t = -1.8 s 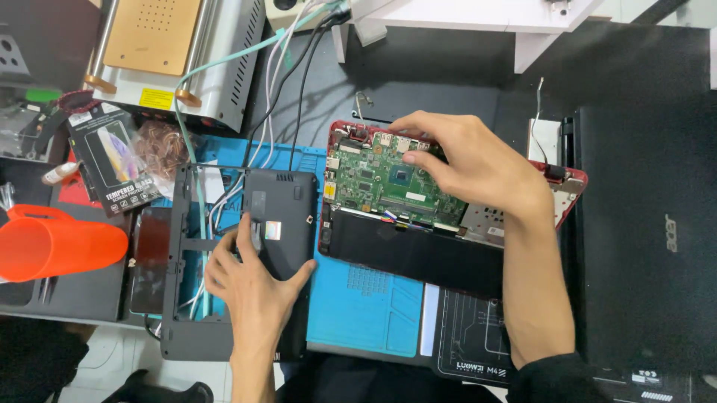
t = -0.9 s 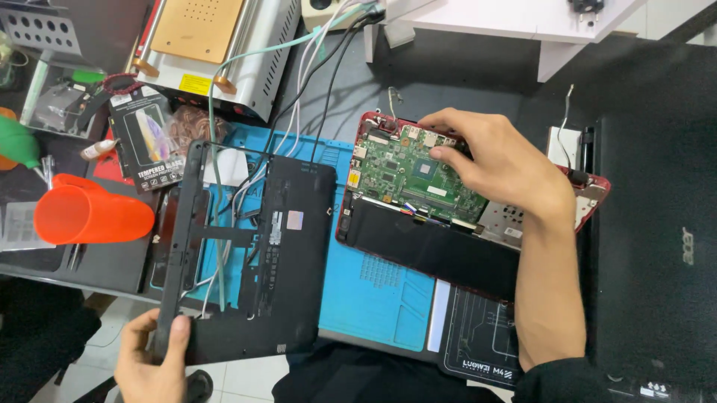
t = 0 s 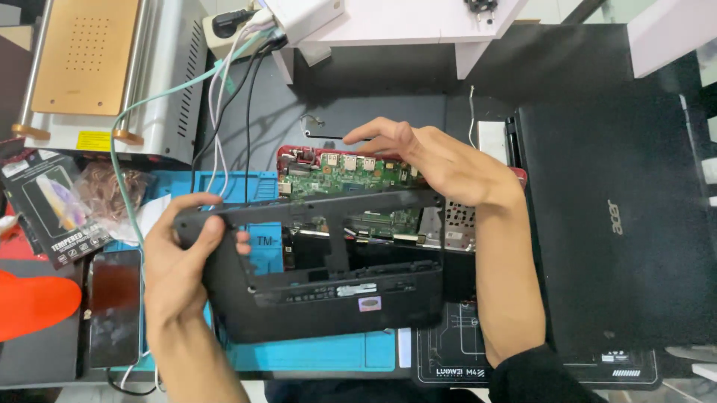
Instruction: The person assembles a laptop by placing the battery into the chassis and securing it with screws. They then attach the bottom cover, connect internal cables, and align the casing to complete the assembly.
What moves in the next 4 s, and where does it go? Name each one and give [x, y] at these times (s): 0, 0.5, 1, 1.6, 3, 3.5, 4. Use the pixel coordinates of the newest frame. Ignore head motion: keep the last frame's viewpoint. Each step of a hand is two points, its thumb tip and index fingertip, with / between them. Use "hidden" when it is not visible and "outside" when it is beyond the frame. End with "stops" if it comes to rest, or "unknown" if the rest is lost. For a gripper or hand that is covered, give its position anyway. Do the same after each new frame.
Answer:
black laptop bottom cover: [323, 266] [363, 247] [368, 247] [396, 242] [396, 239] [407, 245] [403, 248]
red laptop chassis with motherboard: [394, 222] [399, 216] [401, 229] [406, 219] [401, 218] [409, 218] [407, 230]
left hand: [220, 221]/[212, 201] [285, 201]/[274, 185] [292, 202]/[278, 187] [321, 198]/[301, 183] [275, 173]/[288, 167] [253, 234]/[268, 202] [252, 247]/[270, 213]
right hand: [405, 127]/[351, 140] [411, 144]/[362, 143] [564, 139]/[506, 153] [571, 166]/[493, 172] [532, 191]/[500, 173] [555, 247]/[522, 211] [555, 276]/[537, 230]

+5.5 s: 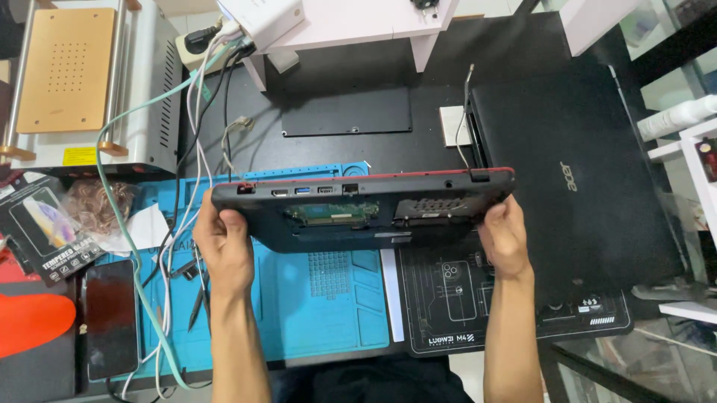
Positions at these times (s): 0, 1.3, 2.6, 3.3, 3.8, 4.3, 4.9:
black laptop bottom cover: [364, 216] [358, 229] [362, 234] stops
red laptop chassis with motherboard: [361, 207] [353, 209] [356, 211] [355, 216] [358, 220] [372, 213] [388, 209]
left hand: [231, 212]/[241, 193] [263, 236]/[271, 246] [319, 215]/[288, 176] [322, 220]/[285, 180] [324, 224]/[285, 184] [369, 219]/[353, 176] [393, 215]/[382, 172]
right hand: [499, 207]/[479, 179] [454, 209]/[445, 213] [351, 268]/[357, 219] [341, 227]/[368, 177] [347, 227]/[371, 176] [392, 210]/[411, 168] [403, 208]/[415, 168]

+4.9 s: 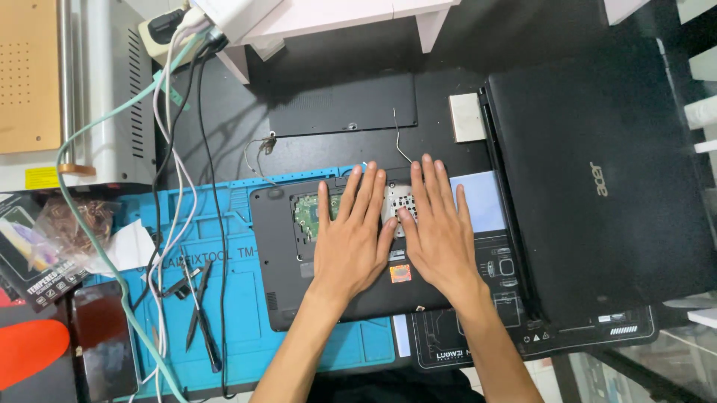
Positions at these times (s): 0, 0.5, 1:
red laptop chassis with motherboard: [387, 213] [357, 225] [354, 226]
left hand: [393, 220]/[379, 171] [315, 222]/[275, 185] [314, 229]/[273, 191]
right hand: [404, 210]/[417, 164] [400, 211]/[425, 164] [373, 251]/[392, 200]

